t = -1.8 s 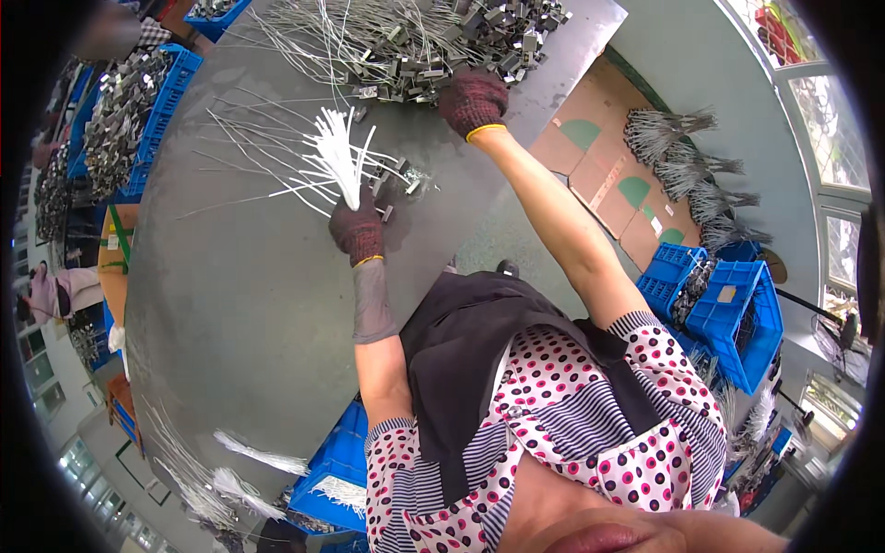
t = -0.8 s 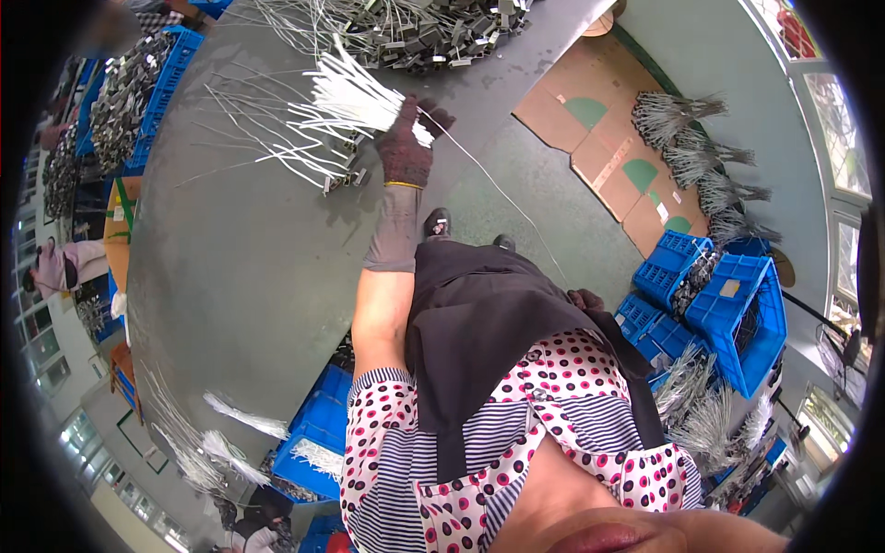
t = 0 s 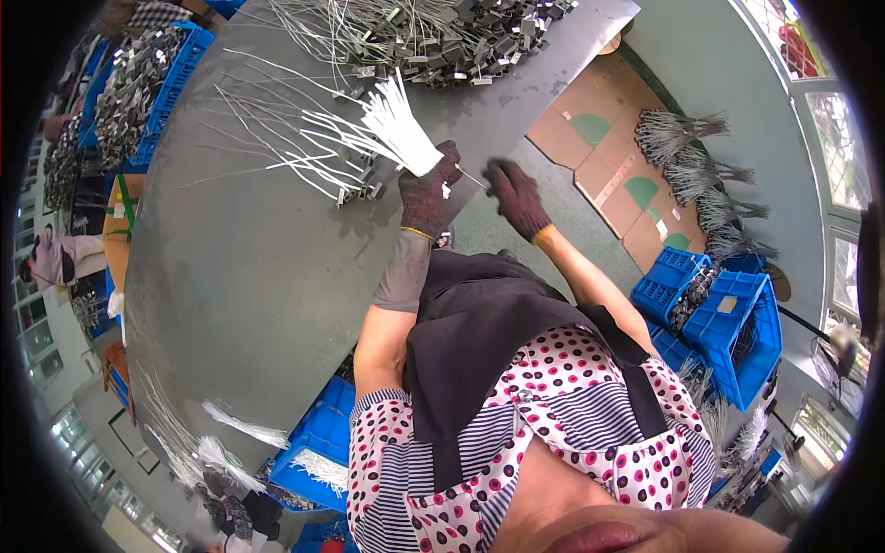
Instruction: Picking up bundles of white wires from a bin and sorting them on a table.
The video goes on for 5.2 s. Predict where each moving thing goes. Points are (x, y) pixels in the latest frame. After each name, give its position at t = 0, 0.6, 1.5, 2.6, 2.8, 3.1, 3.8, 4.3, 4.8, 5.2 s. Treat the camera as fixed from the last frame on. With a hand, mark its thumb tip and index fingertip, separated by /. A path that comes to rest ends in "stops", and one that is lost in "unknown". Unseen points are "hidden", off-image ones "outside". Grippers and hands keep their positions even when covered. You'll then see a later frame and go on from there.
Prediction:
bundle of white sleeves: (402, 131) (329, 136) (450, 112) (363, 154) (327, 159) (340, 144) (296, 135) (276, 154) (404, 112) (335, 115)
black component with wire leads: hidden hidden (501, 174) (373, 130) (359, 154) (343, 148) hidden hidden hidden hidden
black component with wire leads: hidden hidden hidden hidden hidden hidden hidden hidden (467, 167) (460, 188)
left hand: (450, 154)/(450, 148) (371, 155)/(372, 165) (485, 136)/(491, 134) (413, 161)/(422, 158) (375, 160)/(386, 159) (394, 179)/(393, 160) (351, 144)/(352, 143) (318, 164)/(321, 169) (440, 126)/(450, 127) (378, 109)/(390, 104)
right hand: (494, 172)/(495, 166) (408, 57)/(426, 48) (543, 288)/(535, 284) (475, 220)/(468, 208) (459, 221)/(451, 213) (434, 148)/(427, 150) (358, 90)/(362, 91) (347, 72)/(355, 62) (514, 246)/(507, 248) (554, 302)/(548, 299)

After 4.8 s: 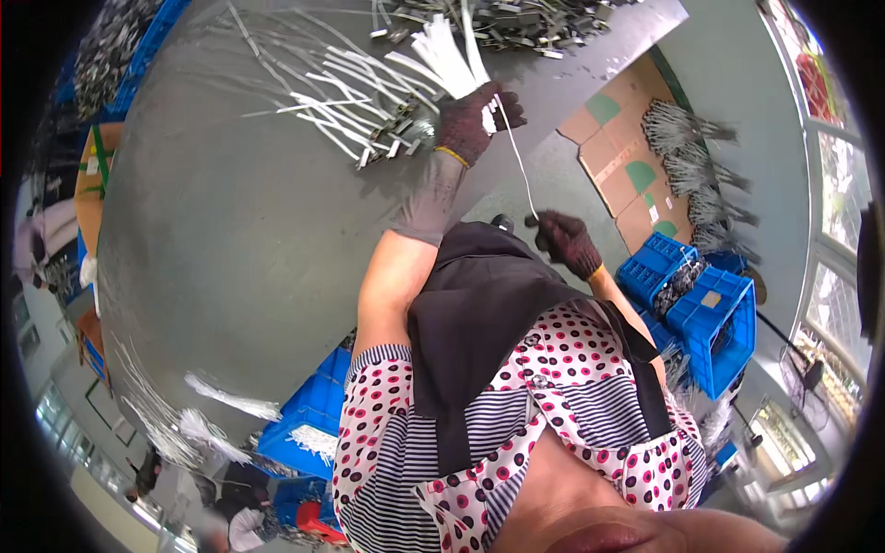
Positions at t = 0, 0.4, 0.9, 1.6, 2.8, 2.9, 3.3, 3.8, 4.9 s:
bundle of white sleeves: (452, 65) (378, 55) (320, 108) (330, 172) (340, 140) (338, 135) (304, 108) (328, 97) (344, 97)
bunch of sleeved wired components: (348, 104) (348, 104) (348, 104) (348, 104) (348, 104) (348, 104) (331, 96) (335, 75) (351, 103)
black component with wire leads: (510, 135) (498, 155) (485, 180) (377, 180) (356, 128) hidden hidden hidden hidden
left hand: (491, 88)/(499, 91) (433, 57)/(443, 54) (376, 93)/(381, 87) (369, 158)/(381, 152) (392, 157)/(391, 154) (379, 159)/(374, 164) (349, 126)/(348, 137) (376, 115)/(382, 125) (398, 120)/(402, 117)
right hand: (544, 223)/(534, 223) (564, 280)/(557, 275) (576, 271)/(570, 266) (480, 209)/(473, 207) (377, 149)/(386, 140) (381, 132)/(395, 118) (390, 119)/(394, 108) (396, 118)/(399, 100) (480, 83)/(481, 76)

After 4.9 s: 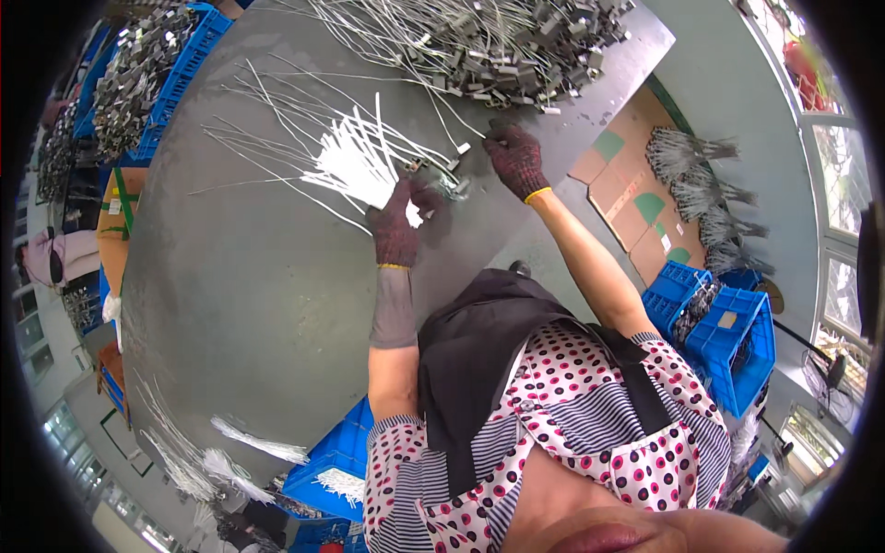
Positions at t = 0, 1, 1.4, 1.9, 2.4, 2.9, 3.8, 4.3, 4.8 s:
bundle of white sleeves: (362, 165) (421, 129) (359, 153) (448, 158) (385, 145) (336, 155) (388, 132) (369, 151) (390, 153)
black component with wire leads: (437, 93) (524, 218) (531, 231) (407, 153) (300, 122) hidden hidden hidden hidden
black component with wire leads: (429, 95) (429, 95) (429, 95) (429, 95) (429, 95) (433, 94) (542, 227) (532, 235) (475, 193)
left hand: (414, 185)/(418, 181) (456, 151)/(463, 147) (407, 142)/(422, 142) (491, 188)/(486, 181) (433, 202)/(434, 183) (380, 173)/(383, 181) (431, 129)/(437, 121) (413, 146)/(417, 138) (450, 164)/(453, 158)
right hand: (487, 142)/(487, 134) (591, 319)/(592, 322) (602, 318)/(605, 324) (525, 188)/(524, 185) (417, 141)/(429, 142) (465, 148)/(469, 143) (601, 314)/(597, 320) (595, 310)/(594, 309) (567, 267)/(565, 263)

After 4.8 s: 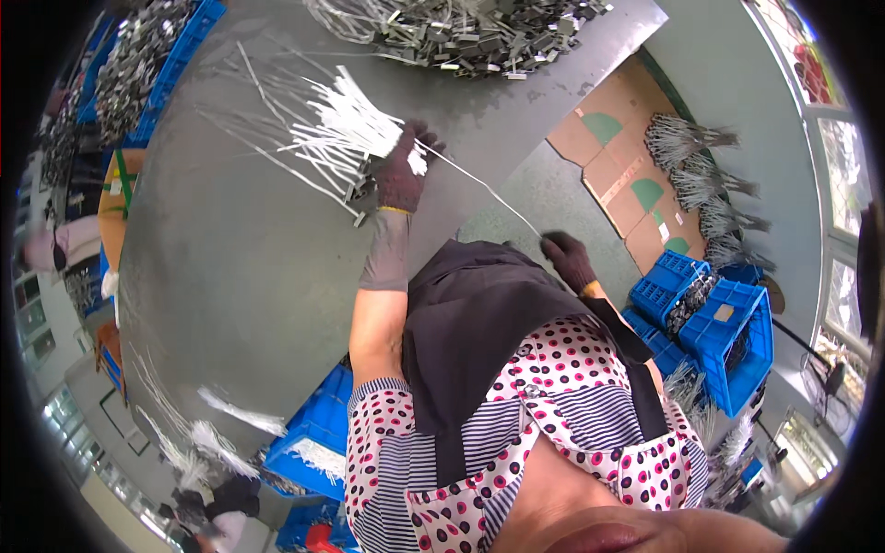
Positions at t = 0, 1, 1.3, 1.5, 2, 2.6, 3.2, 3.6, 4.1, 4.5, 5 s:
bundle of white sleeves: (362, 122) (344, 121) (380, 125) (447, 112) (412, 90) (414, 112) (358, 104) (345, 107) (373, 104) (421, 173) (443, 97)
black component with wire leads: hidden hidden (485, 21) (497, 72) (508, 185) (468, 140) (363, 94) (353, 106) hidden hidden hidden
left hand: (420, 131)/(425, 126) (379, 149)/(380, 156) (421, 156)/(431, 148) (481, 143)/(488, 141) (478, 105)/(486, 102) (466, 129)/(469, 127) (418, 118)/(424, 109) (413, 124)/(405, 117) (412, 140)/(407, 140) (452, 213)/(464, 201) (486, 124)/(489, 122)
right hand: (546, 242)/(546, 238) (467, 36)/(485, 39) (495, 57)/(504, 46) (534, 144)/(527, 137) (570, 312)/(570, 317) (561, 240)/(565, 250) (450, 126)/(450, 125) (441, 124)/(440, 129) (417, 79)/(431, 74) (460, 34)/(473, 33) (537, 180)/(533, 178)

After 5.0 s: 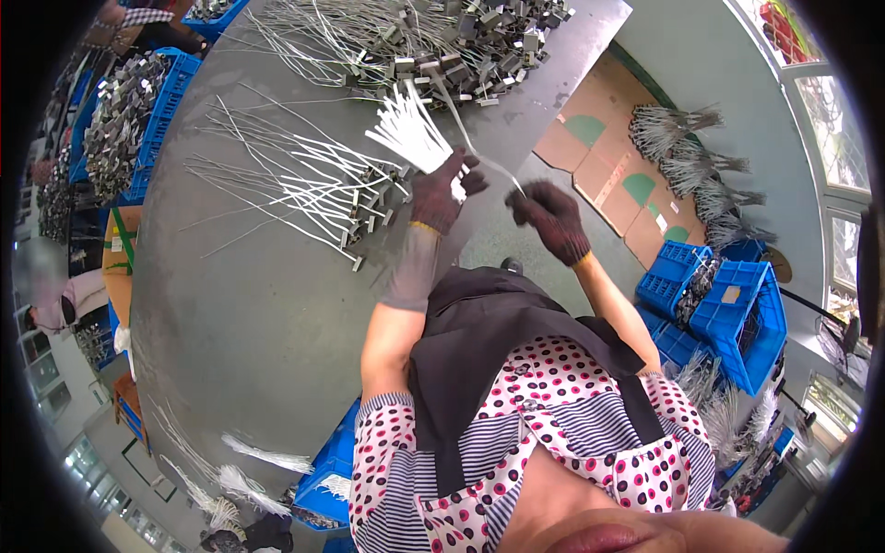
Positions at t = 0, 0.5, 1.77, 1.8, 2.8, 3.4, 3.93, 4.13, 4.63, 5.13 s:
bundle of white sleeves: (415, 134) (365, 125) (364, 141) (364, 139) (340, 148) (387, 132) (319, 170) (297, 193) (374, 166) (340, 161)
black component with wire leads: (465, 135) (499, 208) (349, 143) (349, 140) hidden hidden hidden hidden hidden hidden
black component with wire leads: hidden hidden hidden hidden (441, 50) (493, 196) (486, 220) (486, 228) (357, 139) (339, 147)
left hand: (461, 154)/(464, 151) (419, 133)/(420, 135) (410, 155)/(409, 152) (423, 155)/(417, 150) (386, 169)/(387, 169) (453, 153)/(449, 138) (364, 159)/(371, 146) (342, 170)/(350, 162) (420, 178)/(425, 173) (399, 180)/(403, 161)
right hand: (519, 202)/(515, 200) (582, 302)/(585, 310) (455, 162)/(453, 168) (448, 146)/(448, 151) (461, 91)/(460, 87) (569, 308)/(565, 308) (579, 305)/(574, 303) (582, 304)/(577, 301) (501, 212)/(493, 217) (426, 138)/(426, 146)

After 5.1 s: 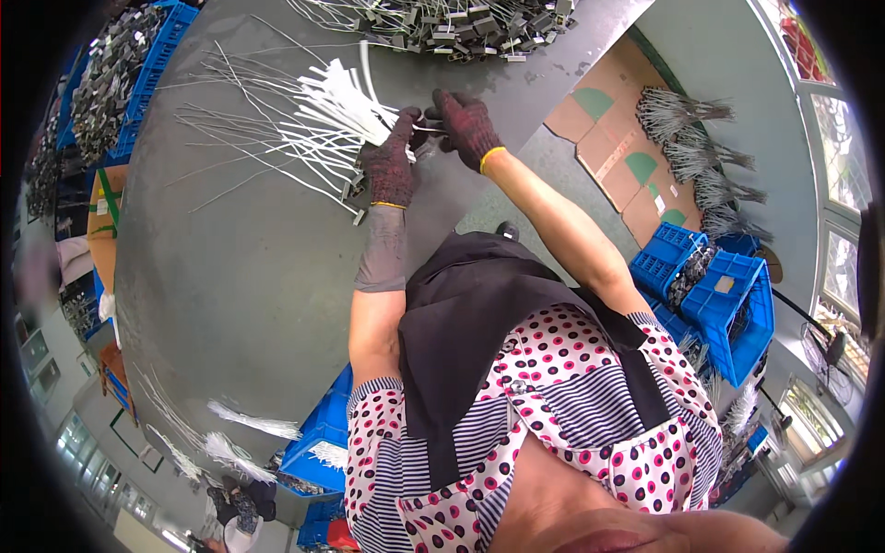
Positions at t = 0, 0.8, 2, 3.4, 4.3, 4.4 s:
bundle of white sleeves: (348, 106) (367, 95) (404, 81) (420, 105) (261, 194) (249, 222)
bunch of sleeved wired components: (312, 142) (312, 142) (312, 142) (312, 142) (290, 185) (265, 216)
black component with wire leads: hidden hidden (513, 171) (364, 100) hidden hidden
left hand: (410, 130)/(416, 111) (412, 123)/(408, 132) (474, 104)/(470, 94) (455, 126)/(454, 121) (284, 196)/(281, 201) (267, 235)/(262, 243)
right hand: (444, 90)/(441, 99) (440, 64)/(436, 65) (579, 281)/(578, 283) (462, 104)/(455, 117) (322, 202)/(316, 175) (303, 249)/(295, 224)

